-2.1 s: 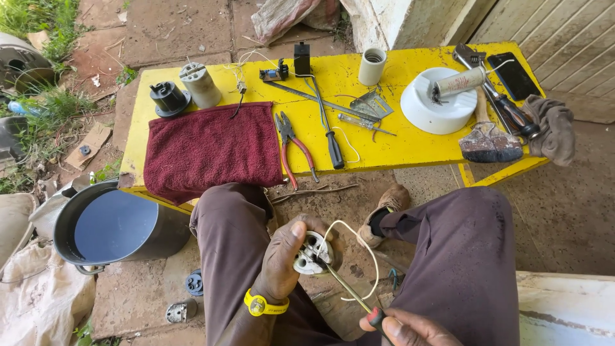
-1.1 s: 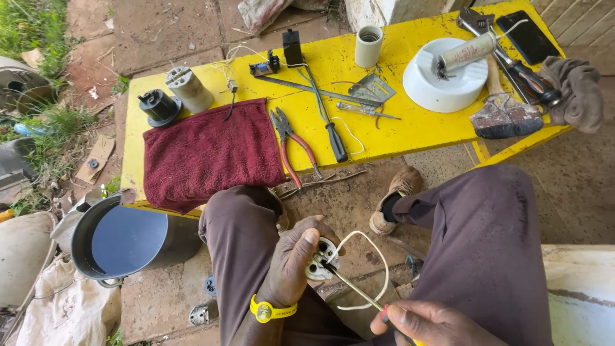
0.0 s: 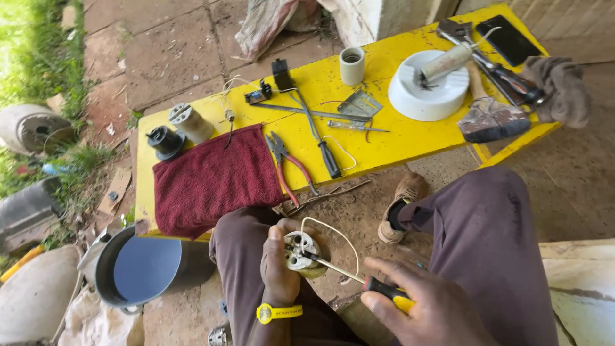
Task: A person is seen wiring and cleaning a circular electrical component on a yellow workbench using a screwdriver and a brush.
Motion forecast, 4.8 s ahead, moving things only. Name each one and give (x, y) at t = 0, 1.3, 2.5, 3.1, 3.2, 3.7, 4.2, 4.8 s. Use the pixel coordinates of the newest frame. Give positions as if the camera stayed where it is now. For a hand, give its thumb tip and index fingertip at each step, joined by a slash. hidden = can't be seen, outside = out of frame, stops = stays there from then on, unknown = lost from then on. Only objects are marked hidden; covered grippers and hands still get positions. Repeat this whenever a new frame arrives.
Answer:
white ceramic lamp socket: (303, 253) (314, 264) (308, 258) stops
yellow and black screwdriver: (369, 284) (385, 274) (383, 266) (385, 269) stops
short white wire: (344, 237) (369, 246) (365, 239) (366, 239) (366, 240) (363, 240) (364, 239) (367, 237)
left hand: (276, 230)/(310, 238) (294, 254)/(323, 247) (281, 247)/(318, 242) (285, 244)/(322, 243) (283, 243)/(321, 242) (278, 247)/(317, 241) (278, 244)/(319, 241) (283, 243)/(322, 241)
right hand: (374, 297)/(366, 268) (418, 270)/(406, 262) (406, 283)/(407, 263) (399, 288)/(405, 268) (397, 288)/(407, 271) (421, 265)/(396, 271) (420, 270)/(402, 259) (412, 272)/(393, 265)

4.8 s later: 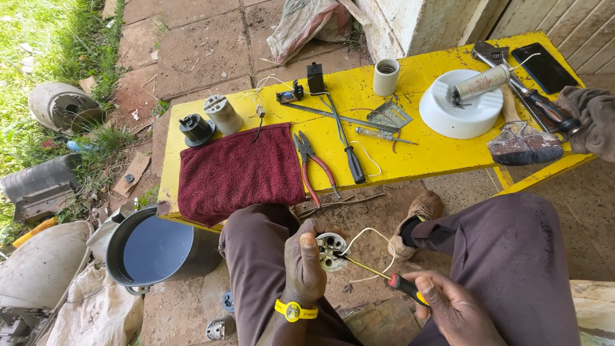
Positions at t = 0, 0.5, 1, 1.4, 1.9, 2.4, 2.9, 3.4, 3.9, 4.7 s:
white ceramic lamp socket: (330, 252) (328, 254) (323, 249) (335, 254) (327, 239) (322, 227) (335, 194) (346, 125) (402, 108) (416, 110)
yellow and black screwdriver: (394, 281) (399, 275) (418, 277) (432, 299) (420, 260) (395, 170) (417, 156) (427, 134) (529, 56) (523, 69)
short white wire: (387, 240) (386, 239) (379, 234) (393, 268) (394, 267) (379, 150) (386, 130) (386, 130) hidden hidden
left hand: (307, 236)/(341, 240) (305, 234)/(340, 241) (292, 230)/(332, 232) (310, 231)/(347, 239) (300, 222)/(331, 228) (290, 209)/(329, 216) (300, 180)/(338, 183) (359, 114)/(347, 103) (424, 122)/(409, 97) (428, 119)/(425, 93)
right hand: (425, 281)/(405, 274) (426, 285)/(430, 262) (463, 278)/(458, 263) (409, 248)/(390, 241) (404, 209)/(398, 217) (387, 120)/(389, 124) (409, 114)/(405, 129) (452, 124)/(440, 123) (564, 76)/(559, 75) (558, 97)/(566, 87)

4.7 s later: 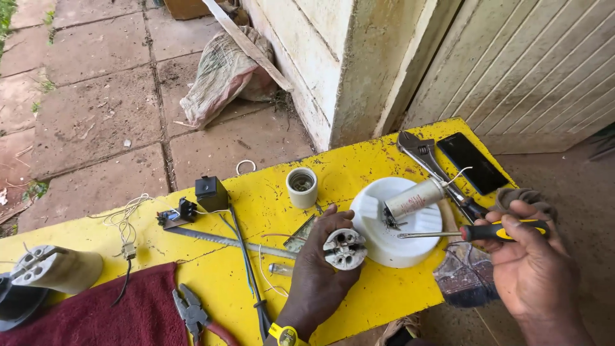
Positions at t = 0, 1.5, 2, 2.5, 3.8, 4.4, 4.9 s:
white ceramic lamp socket: (344, 250) (343, 250) (353, 252) (327, 239) (347, 259) (346, 254) (340, 252)
yellow and black screwdriver: (476, 233) (334, 345) (334, 345) (334, 345) hidden hidden hidden
wooden-handled paintbrush: (462, 264) (459, 259) (480, 273) outside (424, 212) (434, 246) (425, 258)
left hand: (362, 261)/(352, 230) (358, 270)/(355, 226) (359, 268)/(357, 227) (347, 253)/(336, 222) (347, 279)/(350, 235) (357, 278)/(352, 235) (367, 276)/(349, 236)
right hand: (507, 223)/(514, 212) (440, 249)/(473, 218) (461, 263)/(470, 262) outside (402, 223)/(414, 209) (419, 255)/(429, 237) (410, 266)/(420, 247)

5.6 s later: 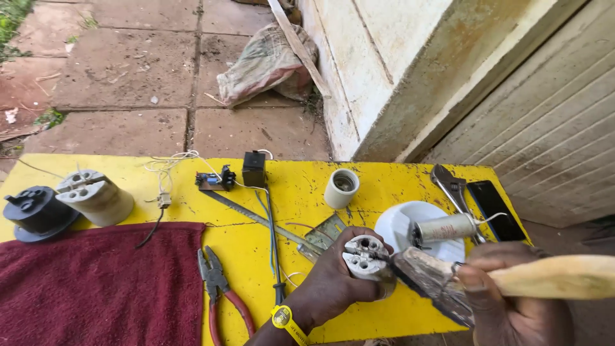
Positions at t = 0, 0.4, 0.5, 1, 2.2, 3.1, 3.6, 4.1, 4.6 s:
white ceramic lamp socket: (368, 260) (373, 273) (365, 270) (366, 267) (375, 280) (374, 271) (382, 285) (370, 266) (368, 270)
wooden-handled paintbrush: (476, 282) (465, 286) (466, 289) (446, 295) (480, 262) (455, 290) (465, 302) (500, 300) (514, 294)
left hand: (389, 291)/(379, 248) (382, 303)/(381, 251) (382, 304)/(381, 254) (385, 296)/(376, 251) (374, 308)/(391, 266) (372, 302)/(386, 259) (377, 309)/(394, 266) (376, 300)/(385, 253) (379, 303)/(384, 254)
right hand: (463, 268)/(465, 274) (451, 276)/(462, 271) (453, 278)/(464, 277) (441, 288)/(448, 288) (469, 257)/(477, 260) (444, 284)/(458, 282) (451, 291)/(466, 283) (505, 296)/(507, 298) (526, 282)/(535, 283)

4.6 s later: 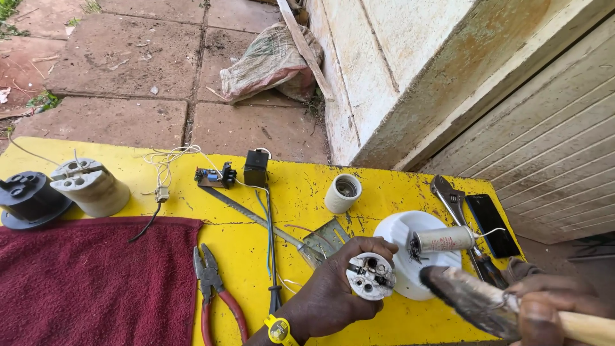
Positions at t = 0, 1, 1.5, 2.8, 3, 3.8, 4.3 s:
white ceramic lamp socket: (371, 276) (376, 279) (380, 276) (385, 286) stops
wooden-handled paintbrush: (514, 308) (464, 270) (487, 294) (451, 299) (445, 294) (473, 265) (487, 290)
right hand: (527, 297)/(536, 298) (453, 267)/(464, 263) (487, 287)/(500, 286) (452, 294)/(466, 290) (439, 286)/(452, 282) (463, 257)/(470, 263) (485, 274)/(495, 278)

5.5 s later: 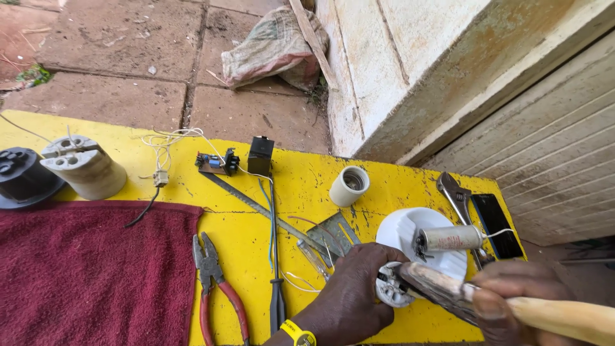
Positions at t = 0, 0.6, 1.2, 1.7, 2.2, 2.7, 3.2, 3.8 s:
white ceramic lamp socket: (394, 285) (391, 279) (388, 277) (386, 277) (377, 263) (377, 263) (374, 267) (379, 265)
wooden-handled paintbrush: (480, 298) (484, 301) (482, 298) (471, 295) (455, 306) (467, 295) (456, 282) (476, 284)
left hand: (387, 309)/(404, 267) (383, 306)/(403, 259) (383, 304)/(399, 261) (379, 297)/(395, 257) (373, 290)/(387, 249) (372, 291)/(388, 252) stops
right hand: (481, 286)/(491, 282) (528, 316)/(507, 288) (472, 287)/(483, 285) (462, 280)/(471, 280) (448, 294)/(458, 294) (463, 288)/(467, 287) (456, 275)/(467, 277) (469, 272)/(467, 275)

